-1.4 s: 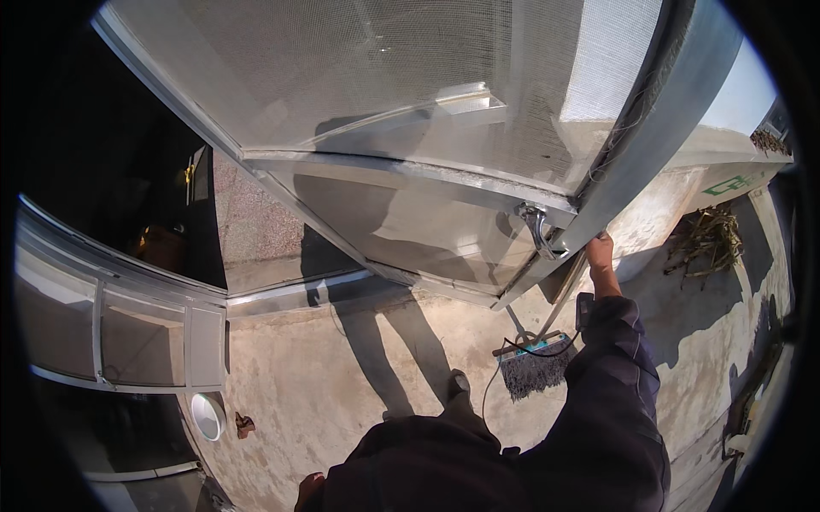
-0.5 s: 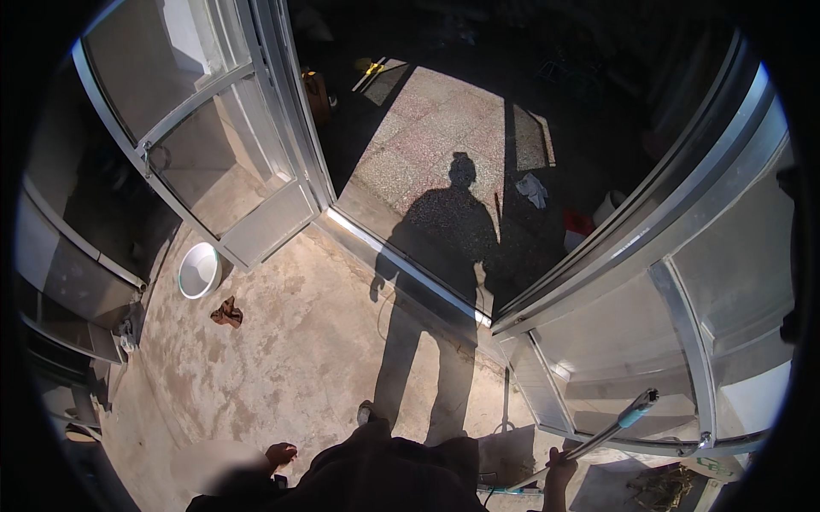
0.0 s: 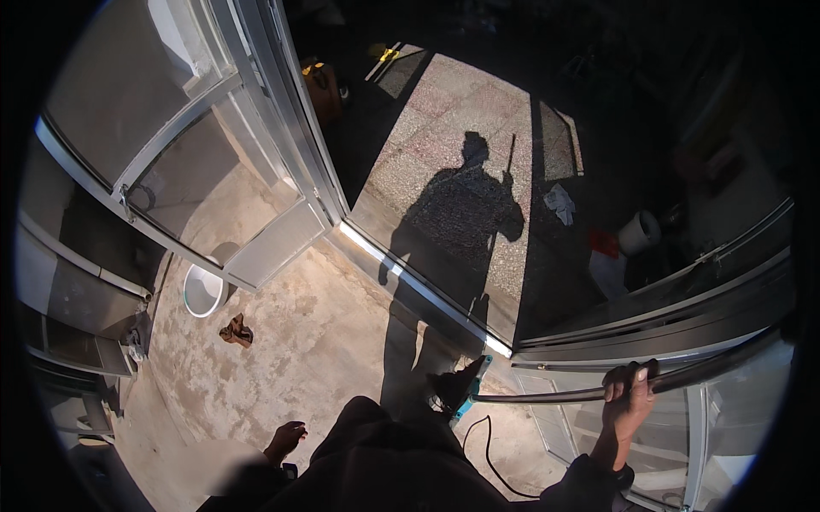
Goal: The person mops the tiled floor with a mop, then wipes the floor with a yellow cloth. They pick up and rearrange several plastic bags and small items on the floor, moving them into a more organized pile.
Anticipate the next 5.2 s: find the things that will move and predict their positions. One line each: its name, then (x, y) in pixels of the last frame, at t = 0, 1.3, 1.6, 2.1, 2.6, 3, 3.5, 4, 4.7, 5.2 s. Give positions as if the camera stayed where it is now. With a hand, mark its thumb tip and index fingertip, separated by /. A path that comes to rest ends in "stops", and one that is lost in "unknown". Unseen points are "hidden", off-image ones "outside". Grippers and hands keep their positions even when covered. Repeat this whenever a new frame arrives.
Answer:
string mop with metal handle and blue clamp: (564, 397) (542, 154) (545, 137) (553, 99) (539, 30) (512, 7) outside outside outside outside
left hand: (303, 429)/(305, 426) (349, 178)/(347, 186) (371, 133)/(370, 140) (406, 101)/(404, 107) (428, 63)/(428, 67) (425, 57)/(424, 62) (408, 34)/(407, 37) (405, 16)/(404, 19) (384, 10)/(383, 12) (378, 3)/(378, 6)
right hand: (645, 366)/(639, 378) (559, 149)/(559, 152) (554, 130)/(553, 134) (552, 94)/(552, 98) (546, 27)/(548, 26) outside outside outside outside outside

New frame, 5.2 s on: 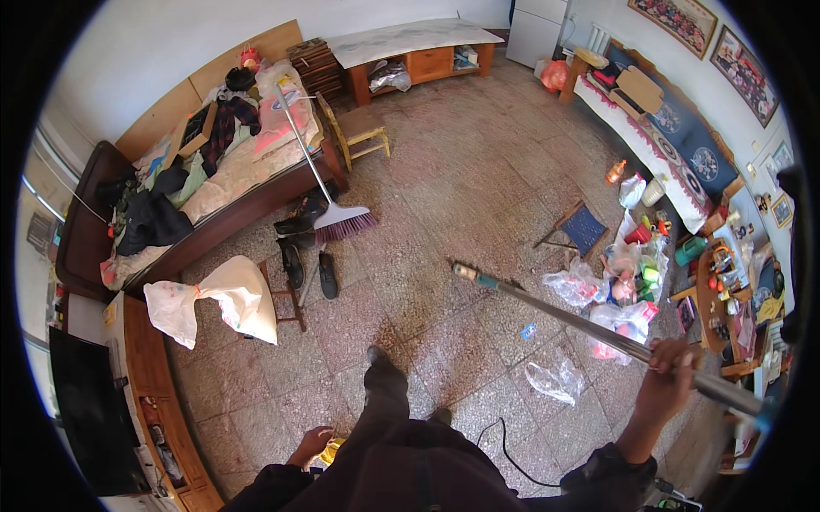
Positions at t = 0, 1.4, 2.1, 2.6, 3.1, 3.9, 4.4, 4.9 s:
string mop with metal handle and blue clamp: (583, 325) (469, 174) (469, 178) (473, 123) (474, 128) (468, 93) (469, 112) (449, 104)
left hand: (330, 431)/(332, 430) (342, 276)/(341, 284) (311, 229)/(312, 236) (333, 166)/(332, 173) (342, 153)/(341, 160) (408, 97)/(407, 103) (404, 114)/(402, 120) (427, 125)/(425, 132)
right hand: (684, 353)/(677, 364) (478, 225)/(475, 230) (489, 230)/(486, 239) (480, 152)/(479, 159) (487, 155)/(487, 162) (474, 106)/(471, 111) (499, 120)/(499, 128) (481, 111)/(481, 117)

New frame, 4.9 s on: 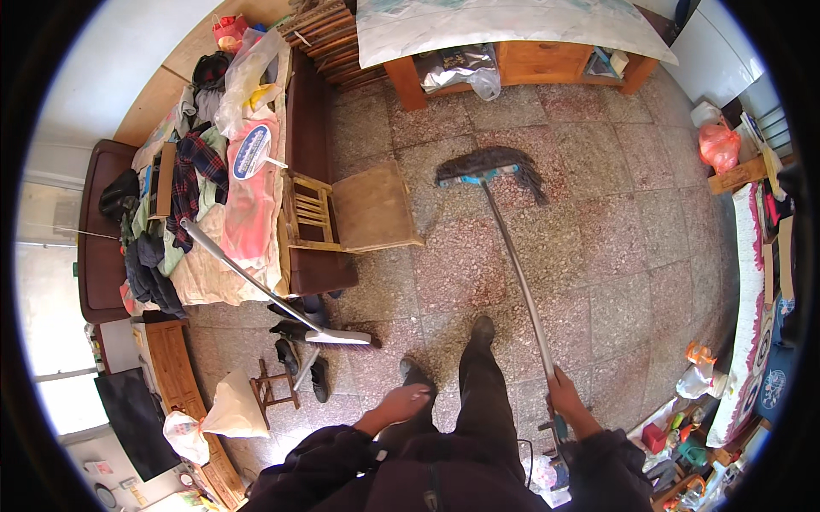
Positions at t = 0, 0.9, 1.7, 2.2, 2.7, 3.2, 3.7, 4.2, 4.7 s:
string mop with metal handle and blue clamp: (524, 284) (448, 367) (457, 334) (478, 360) (639, 239) (560, 261) (629, 207) (671, 216) (608, 254)
left hand: (429, 395)/(428, 387) (412, 497)/(413, 493) (426, 471)/(431, 466) (370, 477)/(366, 475) (592, 283)/(579, 292) (459, 330)/(447, 334) (565, 234)/(558, 226) (628, 239)/(620, 229) (515, 231)/(513, 217)
right hand: (549, 378)/(548, 370) (423, 430)/(430, 419) (431, 395)/(435, 396) (415, 417)/(415, 422) (578, 366)/(569, 364) (541, 340)/(532, 339) (589, 289)/(580, 290) (626, 316)/(618, 314) (587, 297)/(579, 296)

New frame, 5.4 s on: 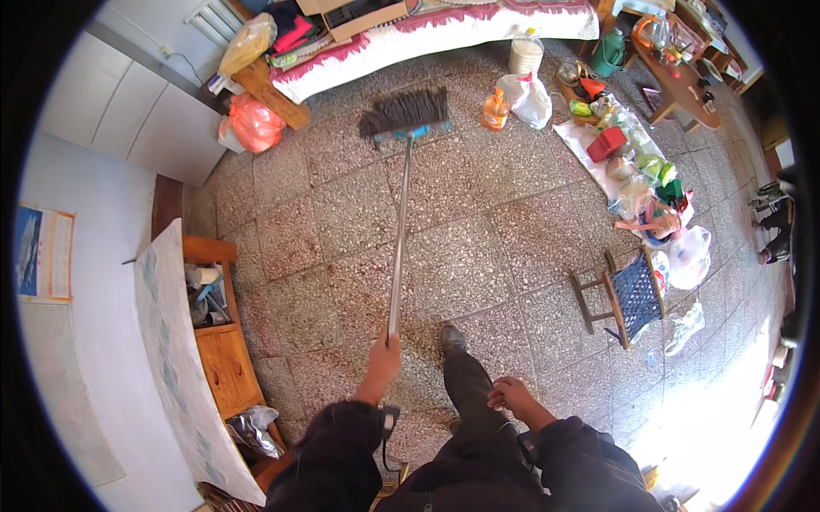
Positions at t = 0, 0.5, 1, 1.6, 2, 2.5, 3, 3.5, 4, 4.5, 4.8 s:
string mop with metal handle and blue clamp: (401, 237) (441, 432) (457, 435) (530, 487) (569, 485) (622, 467) (675, 454) (687, 430) (707, 428) (712, 423) (704, 407)
left hand: (395, 336)/(389, 328) outside outside outside outside (597, 498)/(591, 493) (666, 455)/(663, 446) (696, 411)/(693, 404) (745, 385)/(741, 383) (746, 390)/(742, 389) (726, 358)/(721, 357)
right hand: (496, 383)/(492, 383) (447, 466)/(440, 457) (431, 467)/(432, 464) (510, 480)/(514, 474) (530, 489)/(534, 482) (586, 473)/(585, 467) (652, 454)/(653, 451) (673, 428)/(672, 422) (694, 423)/(694, 418) (692, 427)/(691, 421) (679, 398)/(676, 396)

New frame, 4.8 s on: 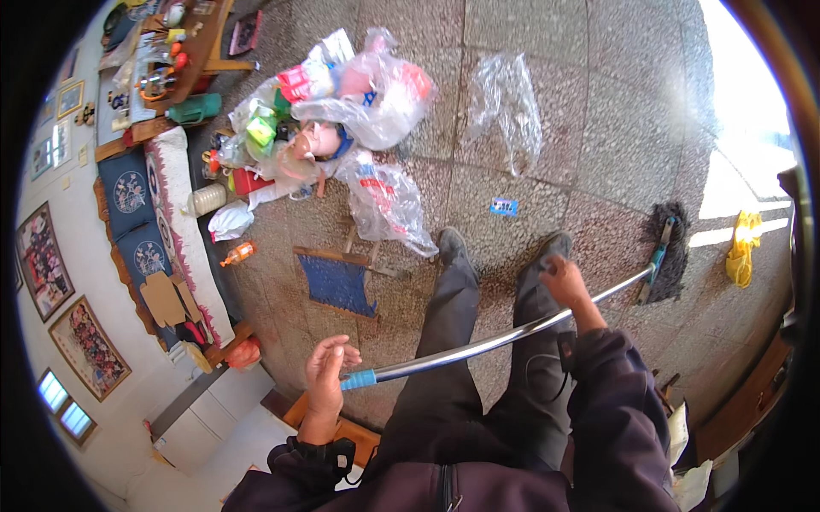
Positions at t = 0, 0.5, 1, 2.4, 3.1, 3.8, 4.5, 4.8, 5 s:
string mop with metal handle and blue clamp: (538, 325) (498, 313) (504, 314) (491, 325) (687, 334) (795, 241) hidden hidden hidden
small blue packet: (504, 206) (505, 207) (503, 203) (400, 64) (403, 45) (403, 45) hidden hidden hidden
left hand: (338, 348)/(346, 340) (356, 325)/(359, 321) (359, 327)/(363, 324) (363, 348)/(376, 337) unknown
right hand: (543, 275)/(548, 263) (508, 217)/(512, 197) (509, 213)/(509, 202) (421, 109)/(421, 108) (641, 353)/(653, 335) (789, 234)/(788, 240) unknown

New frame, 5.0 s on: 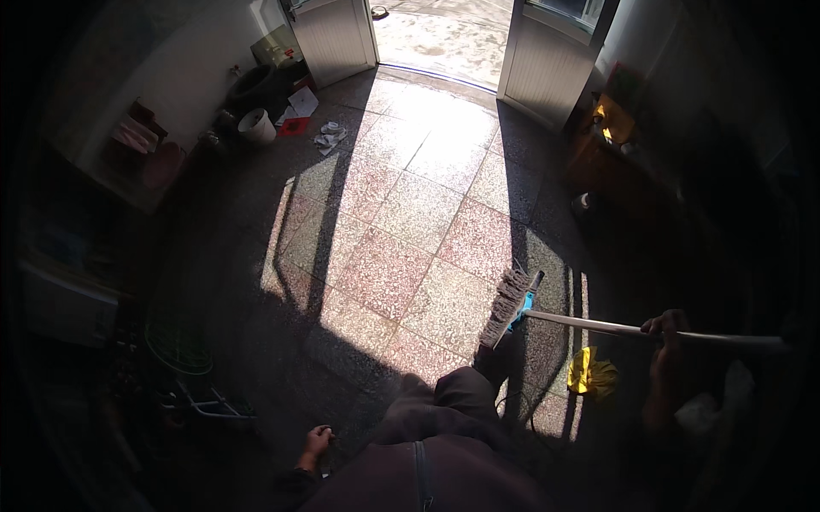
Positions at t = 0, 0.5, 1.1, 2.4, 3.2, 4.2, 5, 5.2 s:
string mop with metal handle and blue clamp: (609, 328) (560, 198) (514, 104) outside outside outside outside outside
left hand: (331, 428)/(332, 427) (319, 312)/(320, 312) (315, 189)/(316, 194) (351, 51)/(351, 56) (388, 28)/(387, 32) (391, 17)/(391, 21) (381, 11)/(382, 14) (378, 10)/(379, 13)
right hand: (665, 314)/(661, 322) (576, 183)/(576, 191) (531, 88)/(531, 95) outside outside outside outside outside

